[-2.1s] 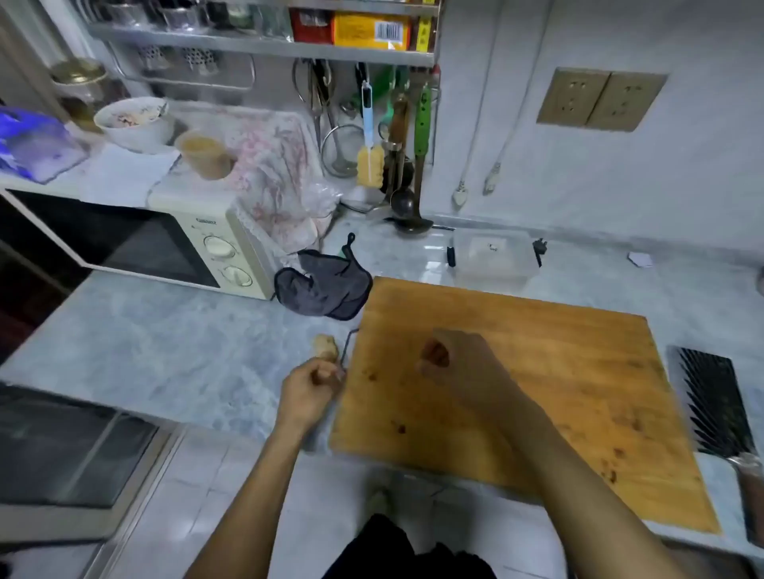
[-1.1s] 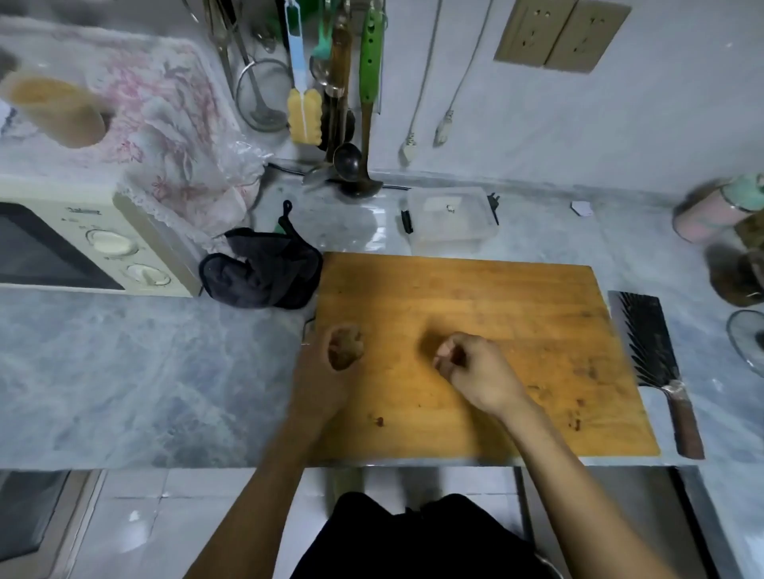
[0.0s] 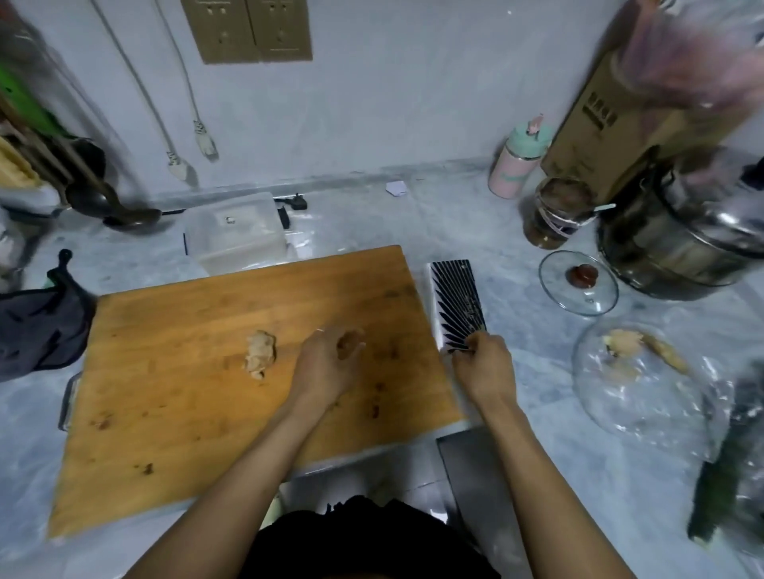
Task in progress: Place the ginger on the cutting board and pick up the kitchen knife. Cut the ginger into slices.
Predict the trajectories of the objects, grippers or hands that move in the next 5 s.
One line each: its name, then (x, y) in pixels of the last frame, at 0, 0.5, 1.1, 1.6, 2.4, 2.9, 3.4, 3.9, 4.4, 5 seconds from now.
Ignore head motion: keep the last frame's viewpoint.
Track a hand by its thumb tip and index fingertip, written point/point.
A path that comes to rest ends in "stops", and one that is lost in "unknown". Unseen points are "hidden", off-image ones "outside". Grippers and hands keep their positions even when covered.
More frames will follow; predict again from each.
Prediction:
knob of ginger: (259, 353) (259, 353) (259, 353) (264, 355) (269, 351) (269, 353) (274, 358) stops
cleaver with black patterned blade: (462, 322) (467, 317) (356, 318) (294, 335) (276, 330) (274, 331) (257, 336) (254, 335) stops
left hand: (359, 344)/(360, 335) (369, 358)/(385, 359) (259, 374)/(263, 370) (263, 367)/(263, 342) (270, 370)/(271, 350) (270, 369)/(271, 350) (272, 371)/(271, 352) stops
right hand: (460, 354)/(464, 352) (480, 354)/(481, 362) (381, 362)/(387, 370) (318, 375)/(324, 375) (302, 340)/(338, 366) (303, 332)/(336, 370) (292, 341)/(333, 376) (289, 342)/(331, 379) (290, 337)/(330, 375) (283, 341)/(322, 377)

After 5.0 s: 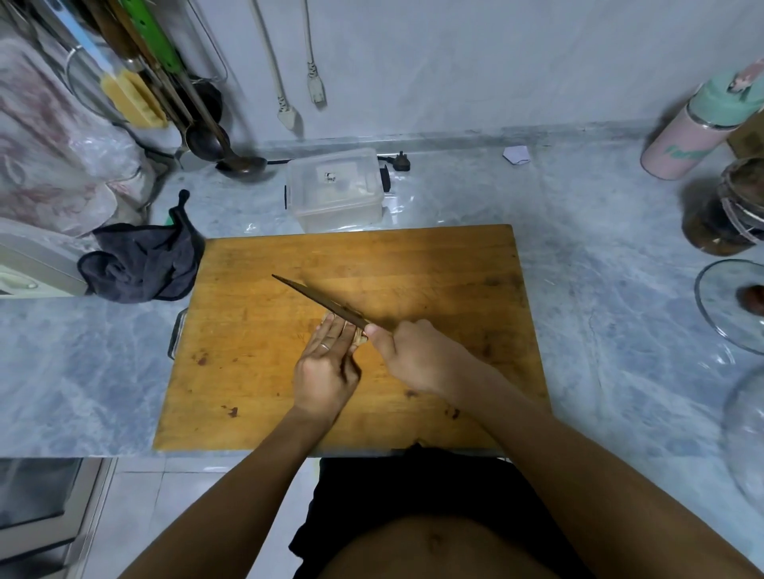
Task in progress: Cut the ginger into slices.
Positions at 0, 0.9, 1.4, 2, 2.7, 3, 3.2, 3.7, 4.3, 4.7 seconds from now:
knob of ginger: (356, 335) (353, 326) (354, 328) (355, 329) (354, 330) (353, 329) (350, 328) (347, 327) stops
cleaver with black patterned blade: (333, 307) (361, 296) (342, 303) (332, 299) (332, 302) (345, 295) (355, 300) (402, 288) (500, 283) (527, 285)
long thin ginger slice: hidden hidden (361, 304) (361, 304) (361, 304) (361, 304) (361, 304) (361, 304) (438, 304) (489, 308)
left hand: (343, 346)/(349, 328) (344, 343)/(349, 322) (346, 345)/(349, 322) (343, 345)/(347, 324) (340, 345)/(347, 322) (341, 346)/(348, 322) (336, 348)/(347, 323) (356, 317)/(365, 300) (420, 312)/(421, 315) (478, 312)/(464, 329)
right hand: (367, 321)/(403, 369) (396, 303)/(428, 351) (383, 317)/(426, 361) (367, 313)/(407, 361) (367, 323)/(398, 376) (378, 312)/(405, 362) (382, 308)/(404, 363) (440, 292)/(446, 350) (538, 296)/(535, 356) (566, 302)/(566, 365)

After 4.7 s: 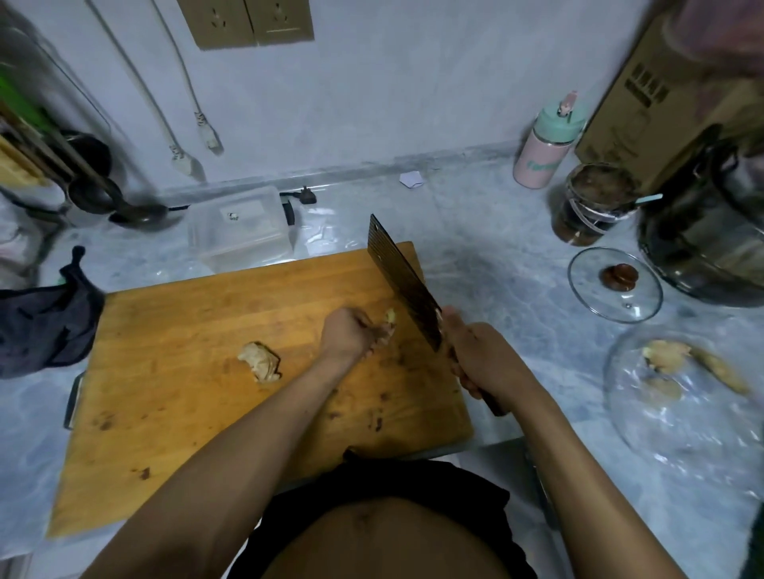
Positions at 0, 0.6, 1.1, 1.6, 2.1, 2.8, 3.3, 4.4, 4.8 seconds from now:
knob of ginger: (259, 362) (262, 361) (251, 359) (260, 360) (264, 359) (265, 361) (274, 367) (264, 374) (268, 375)
cleaver with black patterned blade: (411, 293) (277, 327) (264, 328) (253, 346) (242, 344) (247, 345) (297, 361) (270, 362) (261, 365)
left hand: (388, 325)/(377, 342) (243, 388)/(252, 356) (252, 366)/(238, 351) (253, 375)/(252, 358) (251, 389)/(257, 355) (252, 391)/(257, 360) (258, 381)/(268, 359) (259, 384)/(249, 367) (272, 390)/(254, 366)
right hand: (443, 302)/(455, 358) (312, 331)/(340, 376) (297, 332)/(322, 377) (289, 350)/(321, 405) (285, 354)/(328, 391) (285, 357)/(318, 400) (330, 365)/(356, 417) (304, 372)/(321, 425) (302, 380)/(325, 431)

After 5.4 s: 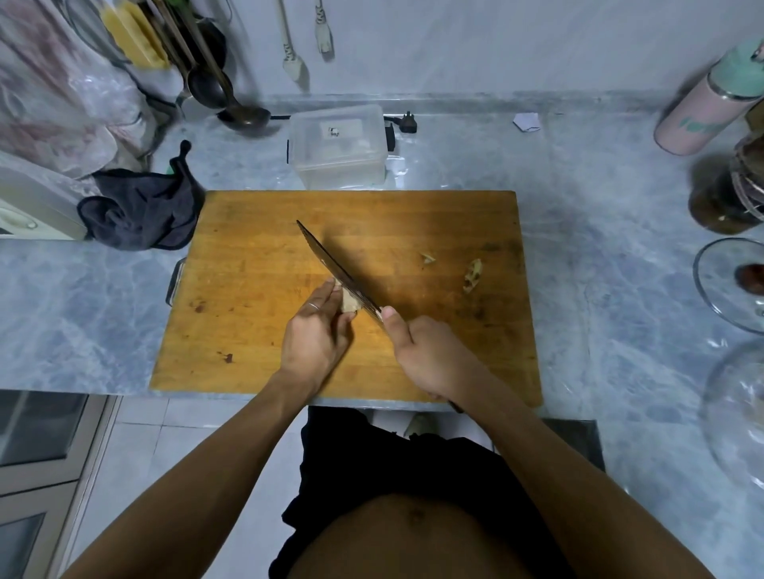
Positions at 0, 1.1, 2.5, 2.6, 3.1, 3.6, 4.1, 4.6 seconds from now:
cleaver with black patterned blade: (347, 279) (328, 271) (335, 275) (332, 274) (328, 274) (323, 270) (325, 270) (349, 274)
right hand: (385, 302)/(408, 358) (363, 295)/(376, 347) (372, 302)/(395, 360) (368, 301)/(388, 358) (365, 306)/(381, 353) (358, 300)/(375, 349) (357, 298)/(375, 345) (381, 298)/(398, 352)

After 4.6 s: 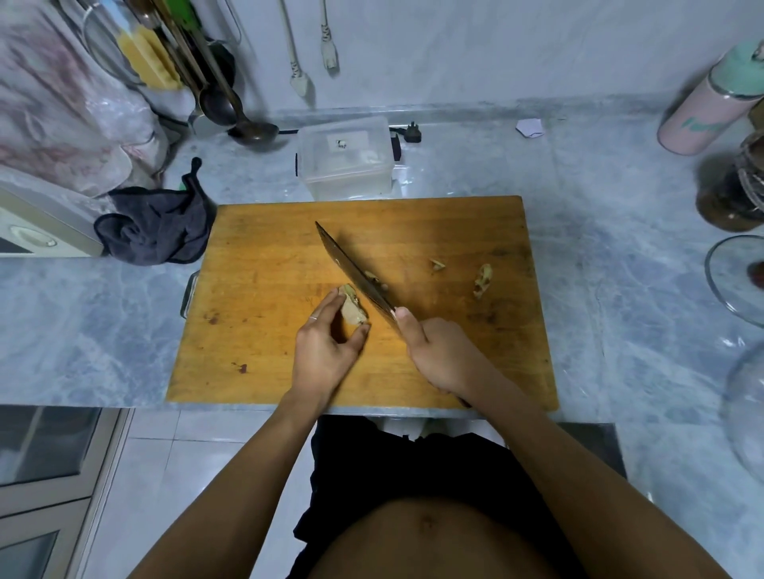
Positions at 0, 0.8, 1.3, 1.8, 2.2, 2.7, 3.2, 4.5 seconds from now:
knob of ginger: (352, 307) (344, 306) (350, 301) (327, 303) (334, 304) (360, 309) (354, 300) (350, 305)
cleaver with black patterned blade: (362, 281) (333, 290) (353, 281) (353, 282) (422, 275) (413, 288) (413, 291) (371, 292)
left hand: (364, 327)/(342, 295) (341, 308)/(350, 300) (344, 304)/(341, 290) (341, 330)/(333, 317) (346, 317)/(335, 296) (370, 329)/(352, 287) (362, 313)/(353, 294) (342, 302)/(335, 295)
right hand: (394, 304)/(412, 357) (381, 312)/(417, 357) (393, 303)/(421, 354) (382, 291)/(387, 346) (451, 282)/(442, 340) (444, 293)/(436, 351) (440, 300)/(439, 357) (401, 313)/(410, 372)

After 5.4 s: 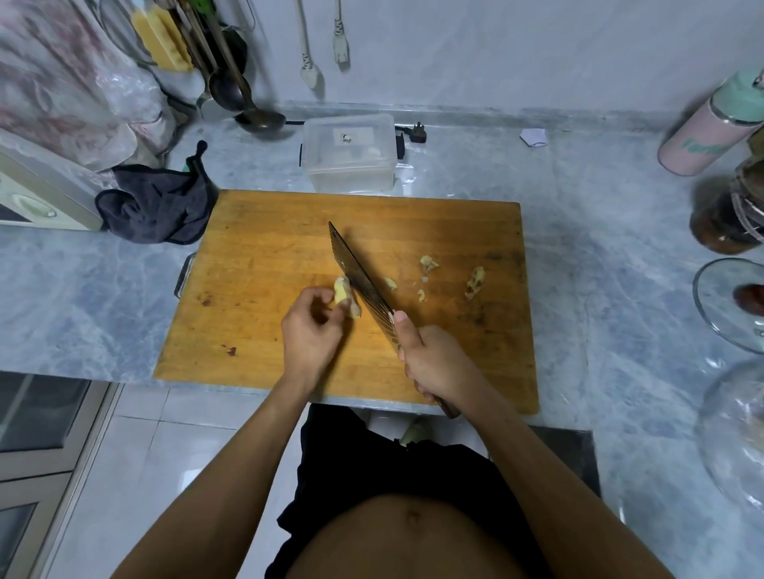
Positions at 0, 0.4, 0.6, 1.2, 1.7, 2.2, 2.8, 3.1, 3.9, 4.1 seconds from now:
cleaver with black patterned blade: (368, 290) (362, 284) (361, 279) (358, 277) (352, 272) (347, 270) (345, 273) (386, 284) (435, 315) (433, 321)
left hand: (346, 303)/(337, 299) (348, 295)/(339, 288) (349, 313)/(342, 293) (351, 307)/(347, 291) (347, 311)/(345, 290) (349, 313)/(349, 293) (348, 313)/(345, 294) (351, 312)/(344, 292) (428, 282)/(430, 253) (436, 292)/(441, 283)
right hand: (395, 308)/(401, 366) (391, 306)/(397, 365) (388, 301)/(395, 361) (388, 299)/(403, 363) (383, 297)/(396, 360) (378, 296)/(388, 346) (374, 306)/(376, 353) (409, 297)/(403, 359) (444, 351)/(482, 354) (448, 362)/(481, 355)

